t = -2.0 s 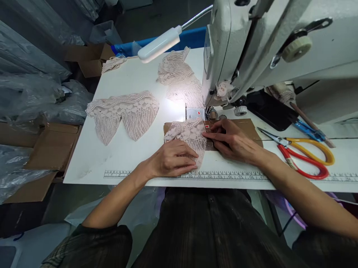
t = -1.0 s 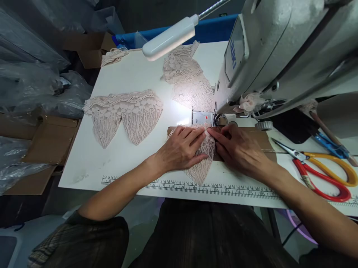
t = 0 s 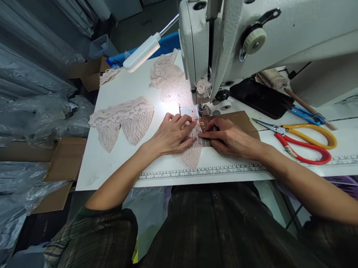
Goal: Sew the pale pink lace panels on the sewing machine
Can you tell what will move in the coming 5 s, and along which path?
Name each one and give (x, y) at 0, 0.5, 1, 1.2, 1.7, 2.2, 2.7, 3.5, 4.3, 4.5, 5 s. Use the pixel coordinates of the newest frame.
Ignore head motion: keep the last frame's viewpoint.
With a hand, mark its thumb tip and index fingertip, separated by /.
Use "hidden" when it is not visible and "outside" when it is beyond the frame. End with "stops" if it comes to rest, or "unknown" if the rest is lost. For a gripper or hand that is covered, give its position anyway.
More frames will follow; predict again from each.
pale pink lace panel: (190, 146) (192, 146) (191, 139) (191, 139) (191, 138) (193, 137) (194, 134) (193, 128) (191, 121) stops
left hand: (195, 140)/(196, 125) (196, 136)/(199, 124) (194, 128)/(200, 117) (195, 128)/(201, 117) (195, 128)/(201, 117) (198, 129)/(200, 122) (197, 129)/(201, 121) (194, 116)/(194, 107) (195, 140)/(197, 130) (196, 143)/(197, 134) (195, 135)/(193, 137)
right hand: (210, 139)/(198, 139) (210, 139)/(198, 136) (209, 134)/(198, 129) (209, 134)/(197, 129) (208, 134)/(198, 129) (209, 134)/(200, 128) (207, 130)/(200, 123) (208, 129)/(199, 121) (215, 127)/(206, 121) (215, 127)/(206, 122) (209, 134)/(202, 124)

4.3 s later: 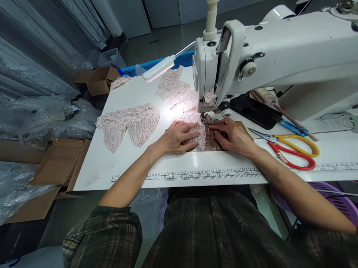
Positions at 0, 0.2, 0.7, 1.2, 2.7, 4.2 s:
left hand: (197, 144)/(200, 136) (198, 146)/(199, 139) (198, 139)/(196, 141) (193, 134)/(197, 133) (199, 144)/(200, 145) (201, 134)/(201, 136)
right hand: (216, 133)/(208, 128) (215, 133)/(208, 129) (211, 139)/(204, 130) (209, 141)/(201, 135) (214, 136)/(204, 133) (217, 131)/(207, 124)

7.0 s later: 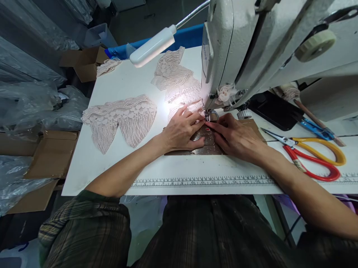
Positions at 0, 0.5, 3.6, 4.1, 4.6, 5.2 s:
pale pink lace panel: (189, 110) (189, 109) (179, 127) (175, 128) (181, 131) (178, 136)
left hand: (204, 138)/(207, 125) (205, 135)/(206, 123) (169, 120)/(170, 105) (166, 119)/(168, 104) (192, 116)/(194, 116) (198, 123)/(197, 118)
right hand: (214, 135)/(206, 125) (226, 121)/(223, 131) unknown

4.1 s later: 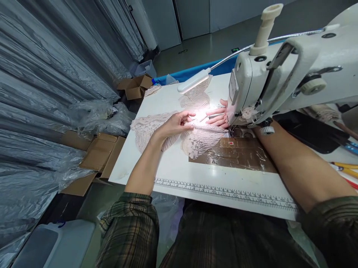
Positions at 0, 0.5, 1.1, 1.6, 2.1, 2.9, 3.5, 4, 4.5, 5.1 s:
pale pink lace panel: (200, 138) (206, 141) (203, 145) (204, 145) (203, 147) (204, 147) (204, 145) (200, 118) (202, 116) (202, 116)
red and yellow handled scissors: (346, 172) (346, 172) (351, 178) (259, 160) (237, 149) (262, 156) (269, 149) (316, 163) outside (306, 194)
left hand: (194, 129)/(196, 118) (217, 129)/(218, 129) (222, 135)/(221, 131) (224, 134)/(223, 126) (221, 133)/(223, 126) (223, 146)/(228, 127) (222, 136)/(222, 120) (206, 119)/(209, 115) (186, 121)/(189, 111) (176, 130)/(170, 133)

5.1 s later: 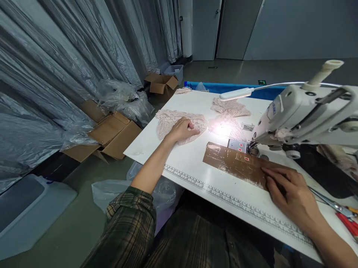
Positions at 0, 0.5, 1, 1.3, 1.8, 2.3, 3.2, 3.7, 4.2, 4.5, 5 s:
pale pink lace panel: (179, 124) (179, 124) (232, 167) (233, 167) (277, 202) (241, 170) (222, 165) (221, 167) (219, 164) (220, 165) (220, 167)
left hand: (198, 130)/(192, 131) (206, 134)/(203, 139) (217, 143)/(216, 142) (216, 146)/(212, 148) (238, 185)/(238, 174) (223, 146)/(223, 144) (231, 162)/(227, 142) (231, 158)/(224, 141) (228, 159)/(223, 142) unknown
right hand: (267, 182)/(260, 170) (268, 183)/(263, 170) (271, 177)/(266, 167) (260, 181)/(259, 176) unknown

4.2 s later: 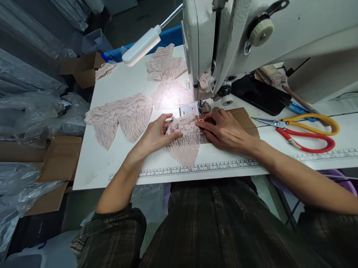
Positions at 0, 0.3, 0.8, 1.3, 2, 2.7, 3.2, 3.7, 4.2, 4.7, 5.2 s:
pale pink lace panel: (185, 138) (185, 139) (184, 139) (185, 140) (184, 140) (187, 145) (191, 137) (191, 136) (192, 136) (192, 136) (194, 132)
right hand: (205, 132)/(196, 125) (207, 132)/(196, 123) (208, 140)/(197, 136) (209, 139)/(197, 136) (207, 139)/(196, 137) (207, 139)/(196, 137) (210, 131)/(200, 126) (209, 131)/(200, 126) (208, 131)/(200, 126) (208, 130)/(200, 125) (207, 128)/(201, 120)

